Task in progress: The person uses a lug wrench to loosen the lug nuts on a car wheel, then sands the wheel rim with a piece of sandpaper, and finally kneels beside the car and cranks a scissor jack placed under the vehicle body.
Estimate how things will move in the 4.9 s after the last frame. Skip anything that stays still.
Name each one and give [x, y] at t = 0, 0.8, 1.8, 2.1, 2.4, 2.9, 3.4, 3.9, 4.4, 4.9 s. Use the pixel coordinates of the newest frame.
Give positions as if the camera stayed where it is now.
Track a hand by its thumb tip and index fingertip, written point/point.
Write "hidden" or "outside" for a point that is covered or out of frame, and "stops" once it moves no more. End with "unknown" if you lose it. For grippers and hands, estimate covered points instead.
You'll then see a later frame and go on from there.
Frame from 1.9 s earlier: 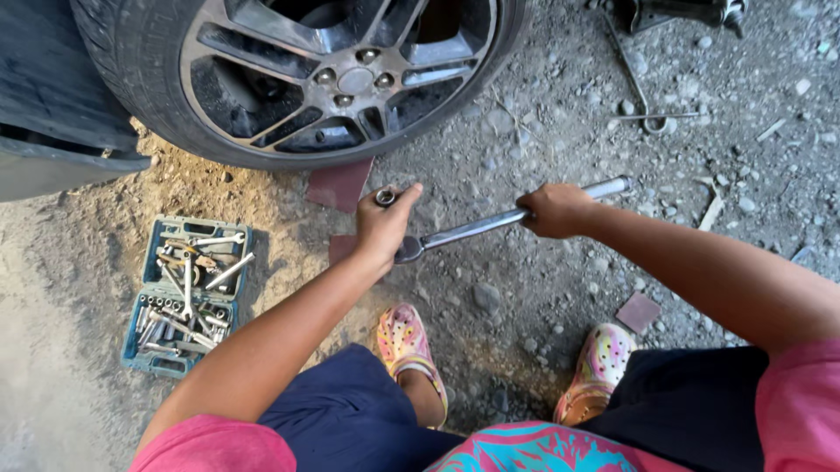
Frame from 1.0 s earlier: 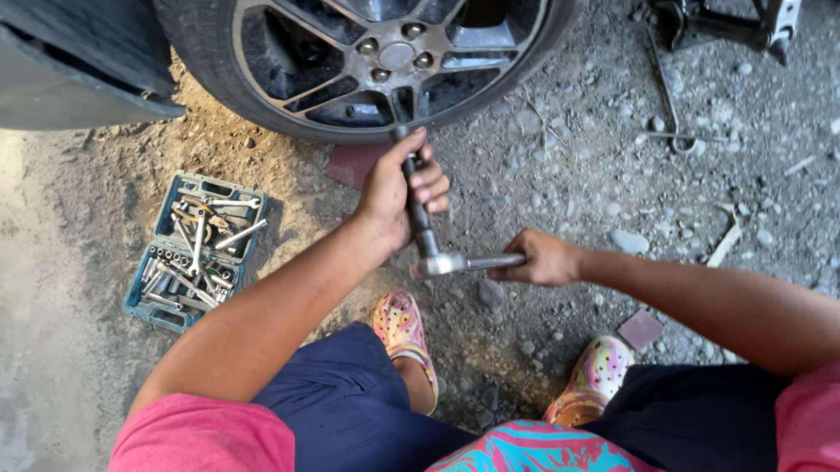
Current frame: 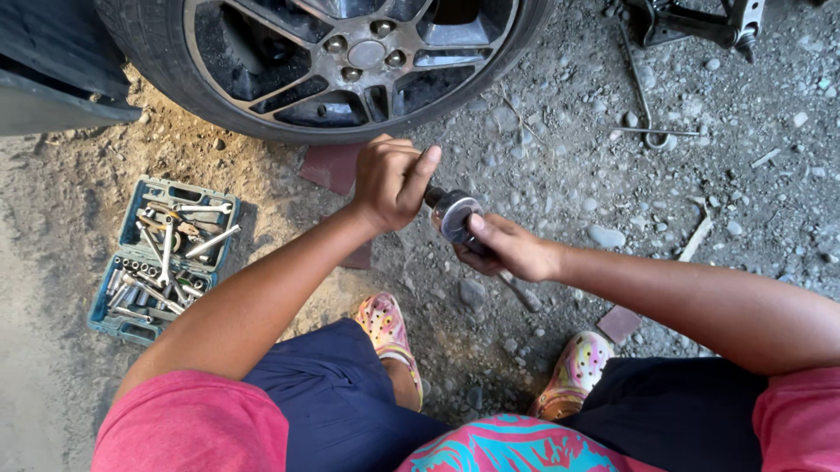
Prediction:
long chrome ratchet wrench with socket extension: [488, 256] [506, 245] [519, 229] [500, 235] [511, 252] [486, 224] [449, 284] [257, 282] [141, 294] [137, 300]
left hand: [436, 152]/[406, 187] [428, 140]/[411, 185] [436, 153]/[417, 185] [445, 135]/[425, 173] [442, 156]/[415, 196] [451, 201]/[444, 218] [458, 184]/[451, 200] [201, 288]/[172, 278] [28, 445]/[66, 429] [110, 391]/[120, 386]
right hand: [472, 215]/[474, 260] [475, 198]/[479, 242] [500, 180]/[501, 229] [509, 178]/[489, 230] [490, 186]/[491, 245] [493, 194]/[495, 225] [492, 181]/[501, 236] [443, 137]/[416, 179] [510, 183]/[514, 206] [483, 257]/[498, 248]

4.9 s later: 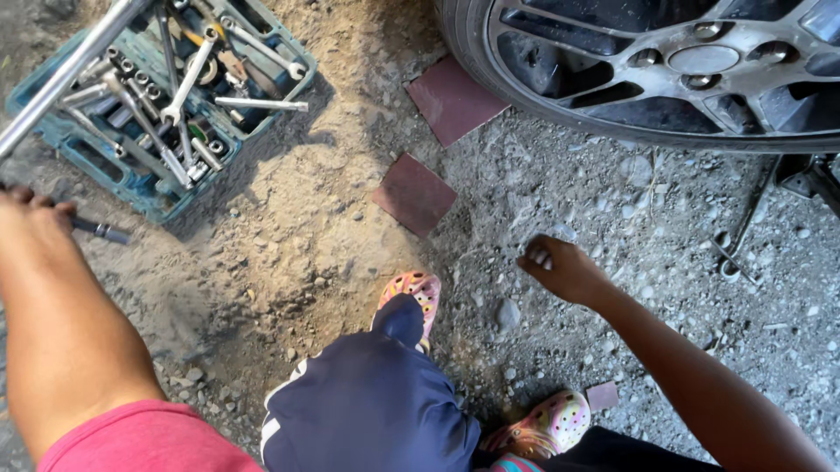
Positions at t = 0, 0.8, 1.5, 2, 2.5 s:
long chrome ratchet wrench with socket extension: [72, 68] outside outside [406, 60] [406, 60]
maroon sandpaper sheet with yellow backing: [415, 194] [441, 191] [561, 157] [499, 170] [493, 188]
left hand: outside [104, 167]/[80, 156] [487, 315]/[480, 305] [485, 305]/[478, 298] [476, 303]/[474, 297]
right hand: [518, 263]/[530, 258] [450, 213]/[463, 199] [525, 198]/[520, 166] [496, 195]/[472, 171] [500, 186]/[492, 172]

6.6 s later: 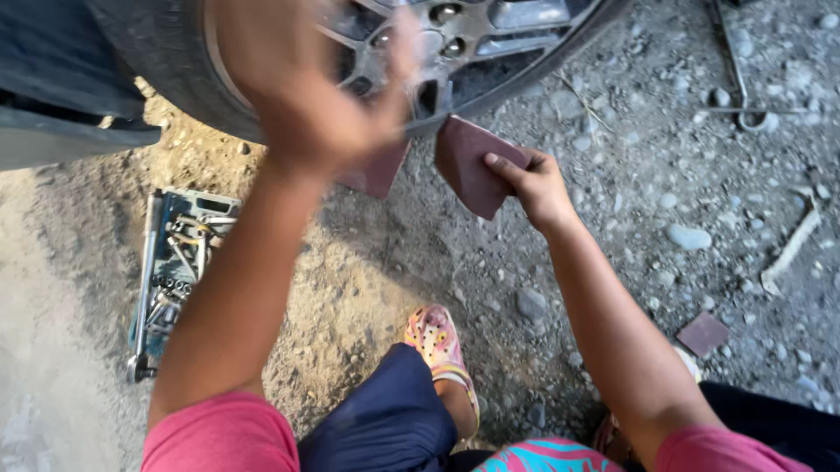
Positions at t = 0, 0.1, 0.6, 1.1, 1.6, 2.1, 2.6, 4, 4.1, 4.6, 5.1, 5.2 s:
maroon sandpaper sheet with yellow backing: [478, 165] [486, 169] [485, 150] [510, 149] [519, 129] [536, 147] [543, 151] [525, 128] [515, 114] [490, 117] [507, 129] [507, 130]
left hand: [383, 55]/[340, 27] [494, 167]/[459, 101] [486, 196]/[455, 152] [491, 164]/[490, 144] [480, 141]/[488, 132] [493, 147]/[500, 149] [505, 153]/[515, 149] [501, 140]/[494, 137] [489, 132]/[483, 129] [462, 133]/[458, 131] [479, 142]/[472, 141] [483, 145]/[475, 144]
right hand: [491, 157]/[488, 157] [506, 154]/[497, 152] [515, 140]/[507, 125] [529, 137]/[526, 138] [538, 133]/[529, 121] [609, 103]/[550, 93] [534, 143]/[534, 110] [561, 118]/[562, 121] [534, 150]/[535, 146] [512, 168]/[521, 170] [539, 138]/[550, 137] [544, 141]/[551, 132]

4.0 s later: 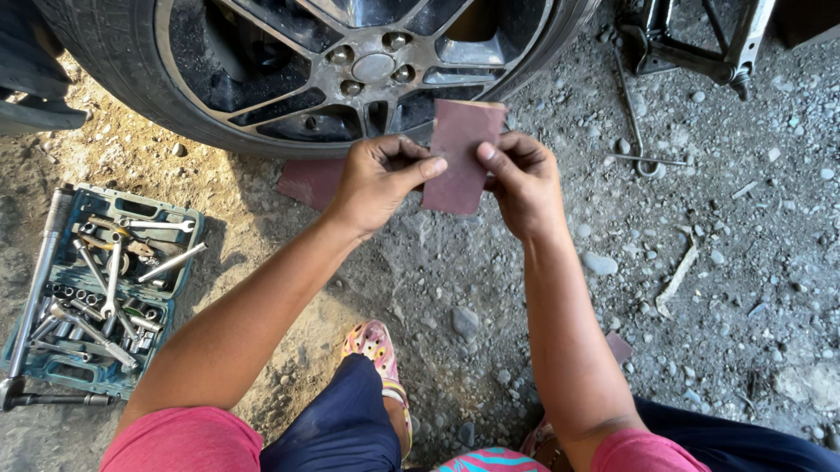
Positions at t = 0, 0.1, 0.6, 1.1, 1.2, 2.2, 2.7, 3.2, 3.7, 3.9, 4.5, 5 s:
maroon sandpaper sheet with yellow backing: [461, 157] [453, 144] [431, 144] [445, 157] [445, 157] [457, 163] [446, 182] [446, 159] [452, 175] [452, 164] [454, 176] [443, 164]
left hand: [439, 165]/[433, 162] [429, 158]/[423, 154] [405, 155]/[401, 153] [420, 165]/[413, 164] [423, 168]/[416, 167] [433, 163]/[431, 154] [422, 153]/[431, 144] [422, 139]/[426, 146] [434, 162]/[434, 156] [439, 171]/[433, 176] [439, 179]/[434, 185] [432, 183]/[427, 182]
right hand: [491, 152]/[493, 155] [468, 177]/[469, 175] [448, 192]/[456, 195] [473, 167]/[482, 167] [477, 170]/[483, 163] [478, 155]/[491, 157] [487, 188]/[467, 169] [469, 167]/[468, 156] [456, 192]/[452, 170] [453, 181]/[454, 165] [477, 156]/[483, 157] [466, 170]/[467, 168]

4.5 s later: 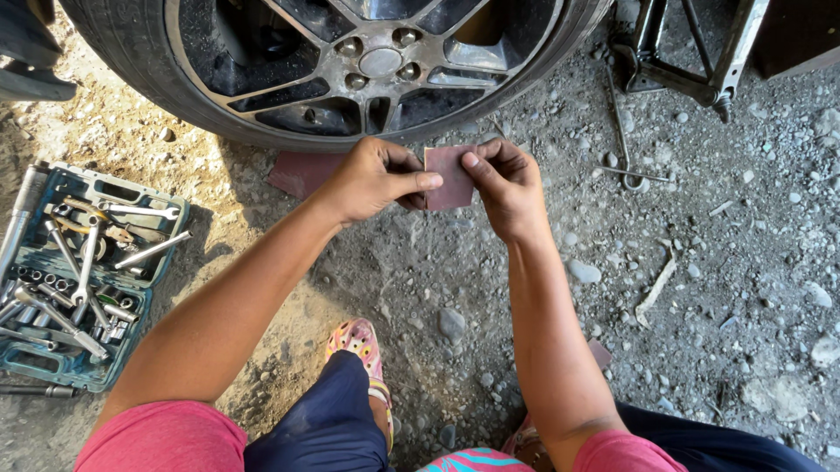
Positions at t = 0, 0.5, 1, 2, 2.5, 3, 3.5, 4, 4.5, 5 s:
maroon sandpaper sheet with yellow backing: [449, 177] [438, 164] [436, 164] [411, 152] [445, 116] [431, 115] [417, 123] [434, 111] [371, 124] [374, 118]
left hand: [434, 179]/[429, 185] [426, 183]/[422, 182] [421, 183]/[413, 181] [404, 169]/[409, 166] [382, 202]/[389, 206] [383, 209]/[390, 211] [368, 226]/[376, 229] [378, 223]/[384, 226] [372, 233]/[376, 239] [373, 238]/[379, 242]
right hand: [472, 159]/[477, 161] [461, 173]/[461, 171] [450, 193]/[448, 185] [431, 159]/[426, 157] [443, 116]/[446, 105] [420, 117]/[430, 94] [428, 127]/[423, 122] [433, 124]/[437, 92] [368, 128]/[374, 100] [375, 126]/[375, 99]

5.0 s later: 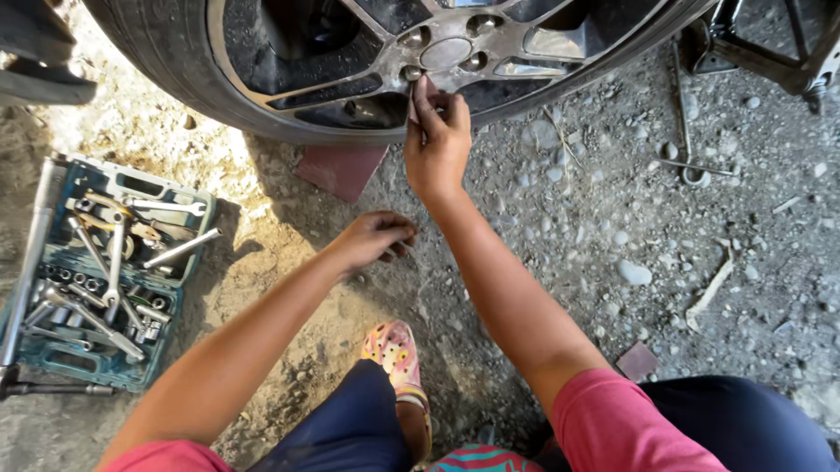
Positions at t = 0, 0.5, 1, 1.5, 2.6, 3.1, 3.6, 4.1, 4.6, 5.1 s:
maroon sandpaper sheet with yellow backing: [416, 101] [453, 116] [427, 113] [392, 118] [406, 104] [402, 76] [454, 79] [485, 43] [489, 93] [497, 74]
left hand: [407, 230]/[412, 233] [411, 237]/[416, 240] [400, 252]/[403, 257] [400, 254]/[402, 259] [414, 265]/[415, 269] [415, 262]/[417, 267] [445, 261]/[446, 265] [536, 280]/[540, 283] [541, 303]/[541, 309] [526, 305]/[533, 306]
right hand: [417, 110]/[419, 79] [445, 118]/[454, 93] [434, 117]/[434, 119] [389, 130]/[388, 104] [404, 108]/[408, 88] [405, 90]/[404, 53] [450, 88]/[447, 55] [479, 58]/[478, 15] [488, 80]/[492, 58] [482, 68]/[484, 38]

